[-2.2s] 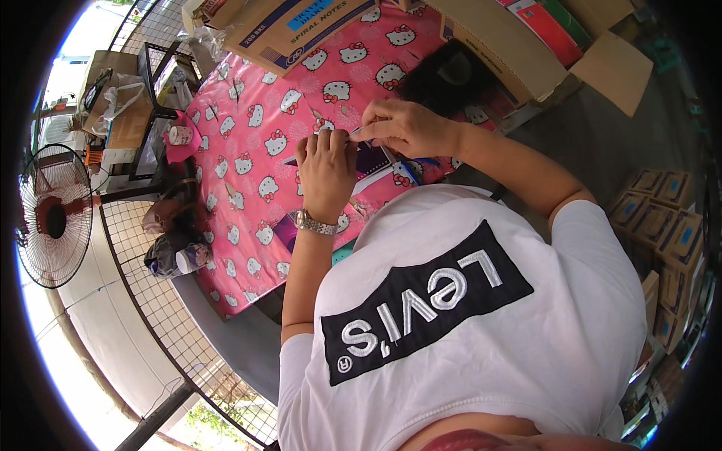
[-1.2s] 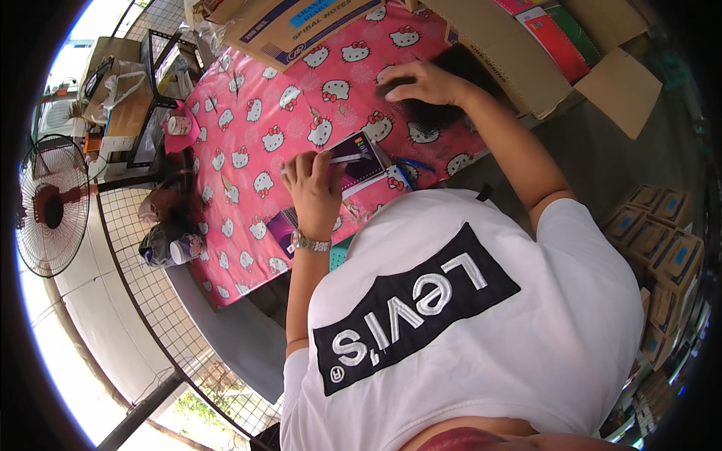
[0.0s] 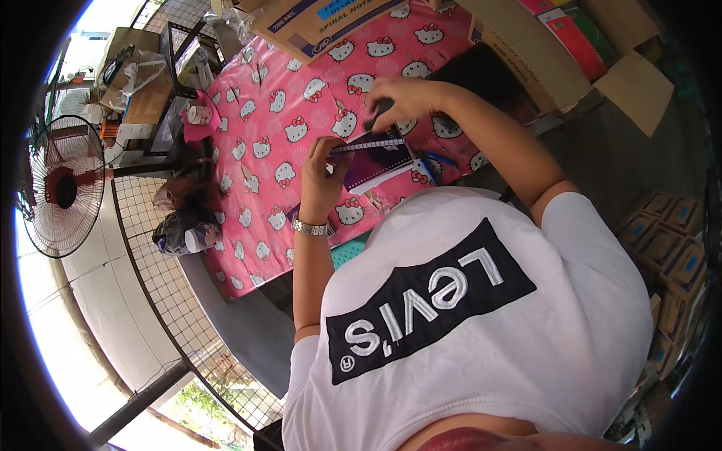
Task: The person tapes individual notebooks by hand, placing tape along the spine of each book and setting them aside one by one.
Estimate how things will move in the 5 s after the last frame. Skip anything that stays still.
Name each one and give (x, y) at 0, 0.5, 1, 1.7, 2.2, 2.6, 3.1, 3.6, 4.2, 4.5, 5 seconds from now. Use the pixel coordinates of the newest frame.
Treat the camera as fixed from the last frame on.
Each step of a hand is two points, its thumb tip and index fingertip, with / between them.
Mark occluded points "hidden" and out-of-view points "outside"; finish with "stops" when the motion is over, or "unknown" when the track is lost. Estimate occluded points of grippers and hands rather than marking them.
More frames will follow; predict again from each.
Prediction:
blue-handled pliers: (432, 165) (426, 167) (386, 162) (396, 157) (427, 164) stops
dark green comb-like tool: (379, 113) (478, 67) stops
purple spiral notebook: (363, 148) (354, 134) (352, 140) (279, 171) (301, 227) (301, 218) stops
purple spiral notebook: (375, 163) (375, 163) (375, 163) (375, 163) (375, 163) (375, 163) (372, 152) (367, 152) (370, 140) stops
left hand: (351, 153)/(343, 143) (338, 162)/(333, 150) (343, 157)/(337, 145) (287, 187)/(277, 176) (305, 245)/(299, 244) (301, 235)/(292, 234) (378, 180)/(389, 157) (360, 177)/(373, 153) (381, 148)/(372, 139) stops
right hand: (383, 123)/(376, 108) (432, 155)/(432, 132) (400, 182)/(384, 144) (381, 152)/(369, 123) (424, 142)/(425, 123) (438, 116)/(436, 106) (438, 120)/(428, 107) (429, 136)/(417, 126) (406, 133)/(393, 124) (405, 134)/(394, 125) (403, 143)/(394, 134)

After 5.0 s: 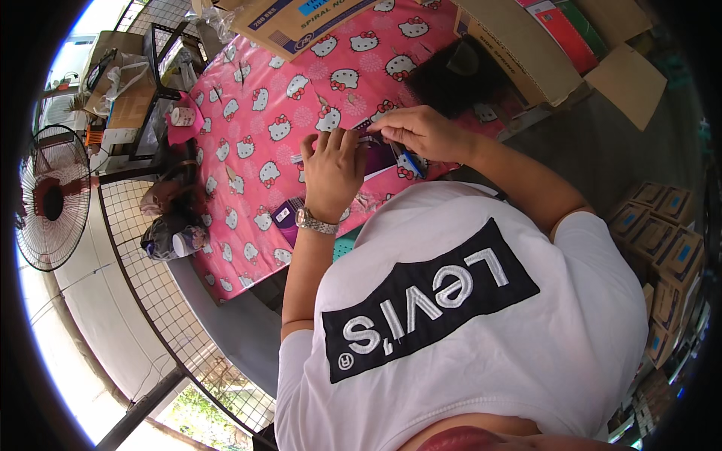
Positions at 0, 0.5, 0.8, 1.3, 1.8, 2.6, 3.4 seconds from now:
blue-handled pliers: (411, 161) (411, 161) (411, 161) (411, 161) (411, 161) (411, 161) (421, 147)
dark green comb-like tool: (463, 59) (463, 59) (463, 59) (460, 63) (369, 141) (346, 140) (460, 59)
purple spiral notebook: (350, 142) (359, 148) (359, 146) (347, 154) (346, 159) (341, 153) (339, 141)
left hand: (361, 145)/(355, 134) (365, 152)/(360, 133) (366, 150)/(361, 133) (354, 155)/(345, 141) (357, 160)/(341, 146) (334, 160)/(322, 148) (324, 156)/(312, 149)
right hand: (386, 139)/(376, 131) (388, 145)/(374, 130) (376, 143)/(366, 124) (459, 78)/(455, 59) (389, 133)/(370, 129) (365, 137)/(349, 132) (422, 158)/(417, 131)

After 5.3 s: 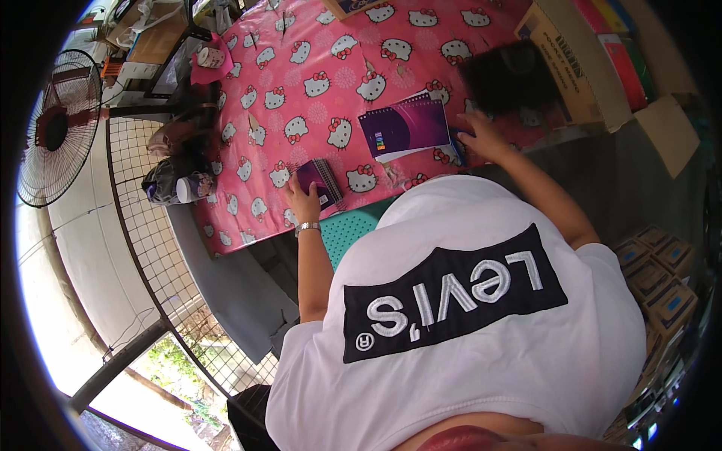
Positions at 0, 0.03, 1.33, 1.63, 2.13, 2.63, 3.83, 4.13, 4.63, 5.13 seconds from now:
purple spiral notebook: (315, 185) (313, 186) (331, 188) stops
stack of purple covers and white pages: (405, 127) (405, 127) (395, 126) (392, 130) (386, 125) (357, 113) (423, 135) stops
left hand: (312, 183)/(294, 171) (313, 184)/(295, 173) (386, 106)/(395, 103) (379, 108)/(393, 99) (367, 108)/(388, 90) (332, 117)/(336, 104) (404, 146)/(414, 126) (403, 153)/(419, 135) (402, 148)/(414, 128) (413, 147)/(409, 121)
right hand: (459, 141)/(457, 113) (459, 139)/(457, 110) (435, 135)/(418, 106) (425, 134)/(420, 99) (424, 118)/(417, 96) (404, 122)/(397, 100) (481, 82)/(484, 75) (484, 78)/(485, 67) (433, 96)/(427, 84) (379, 108)/(377, 103)

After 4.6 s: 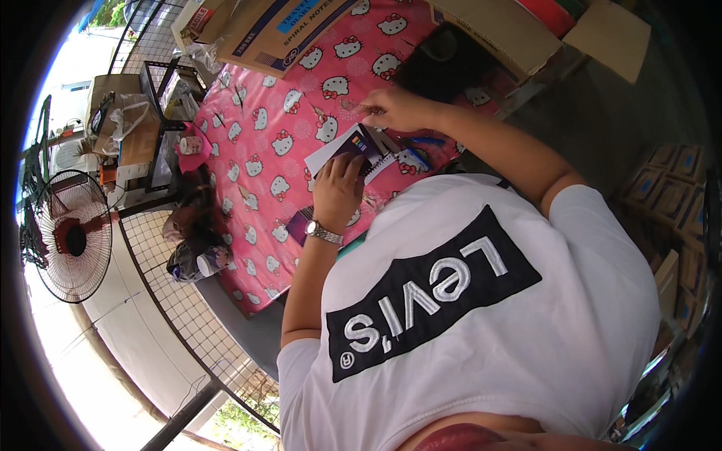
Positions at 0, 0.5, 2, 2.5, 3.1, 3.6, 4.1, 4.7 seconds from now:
dark green comb-like tool: (440, 46) (440, 46) (440, 46) (440, 46) (433, 47) (357, 132) (353, 137) (339, 145)
left hand: (359, 178)/(361, 157) (371, 173)/(355, 152) (353, 151)/(348, 138) (358, 154)/(351, 139) (359, 159)/(356, 149) (355, 160)/(345, 150) (359, 157)/(344, 148) (337, 160)/(325, 155)
right hand: (367, 121)/(360, 113) (328, 150)/(328, 145) (381, 126)/(366, 124) (373, 143)/(360, 131) (428, 56)/(438, 40) (366, 143)/(350, 138) (365, 146)/(350, 136) (348, 146)/(342, 139)

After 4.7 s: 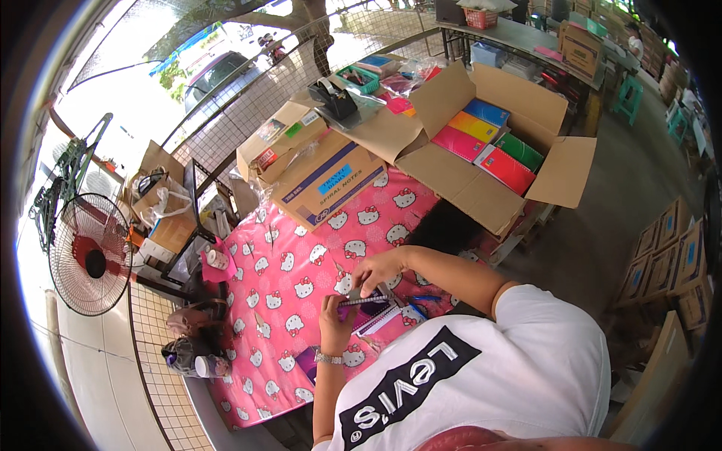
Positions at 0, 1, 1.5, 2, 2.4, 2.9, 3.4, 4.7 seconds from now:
blue-handled pliers: (420, 303) (419, 281) (359, 325) (410, 277) (414, 302) stops
dark green comb-like tool: (358, 295) (392, 253) stops
purple spiral notebook: (363, 306) (359, 295) (359, 294) (304, 355) (315, 368) (312, 356) stops
left hand: (356, 306)/(346, 301) (345, 308)/(339, 302) (347, 313)/(345, 305) (297, 369)/(292, 366) (316, 384)/(308, 384) (358, 330)/(348, 318) (373, 317)/(376, 305) (368, 309)/(369, 297)
right hand: (366, 296)/(361, 291) (422, 293)/(415, 272) (375, 330)/(358, 310) (408, 275)/(407, 260) (417, 278)/(417, 267) (420, 268)/(413, 261) (414, 292)/(401, 288) (398, 294)/(390, 283)

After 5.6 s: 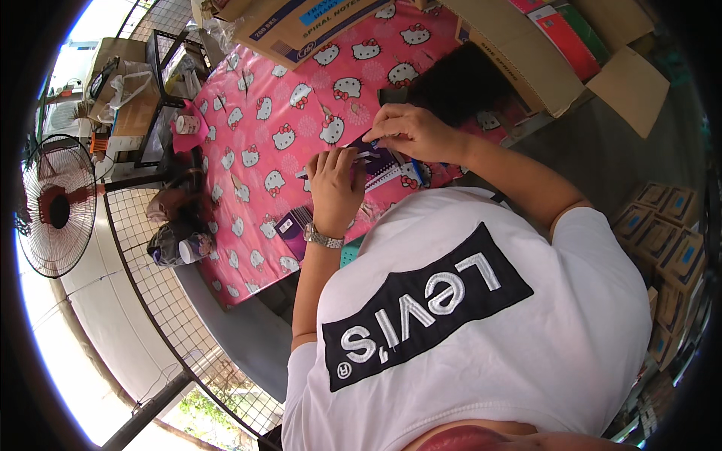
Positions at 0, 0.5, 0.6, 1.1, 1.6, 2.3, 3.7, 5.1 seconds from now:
blue-handled pliers: (416, 170) (416, 170) (416, 170) (416, 170) (416, 170) (416, 170) (416, 170) (418, 144)
dark green comb-like tool: (395, 97) (395, 97) (395, 97) (387, 102) (390, 98) (380, 152) (469, 69) hidden
purple spiral notebook: (355, 158) (355, 159) (355, 158) (353, 162) (354, 162) (349, 166) (347, 152) (294, 236)
left hand: (358, 163)/(356, 150) (359, 161)/(358, 149) (360, 160)/(358, 147) (361, 166)/(360, 151) (364, 163)/(349, 153) (363, 171)/(344, 158) (316, 172)/(314, 167) (271, 219)/(272, 216)
right hand: (384, 143)/(368, 139) (387, 150)/(375, 145) (383, 154)/(373, 148) (377, 98)/(382, 88) (393, 103)/(392, 91) (404, 152)/(381, 143) (451, 94)/(452, 77) (412, 149)/(413, 133)

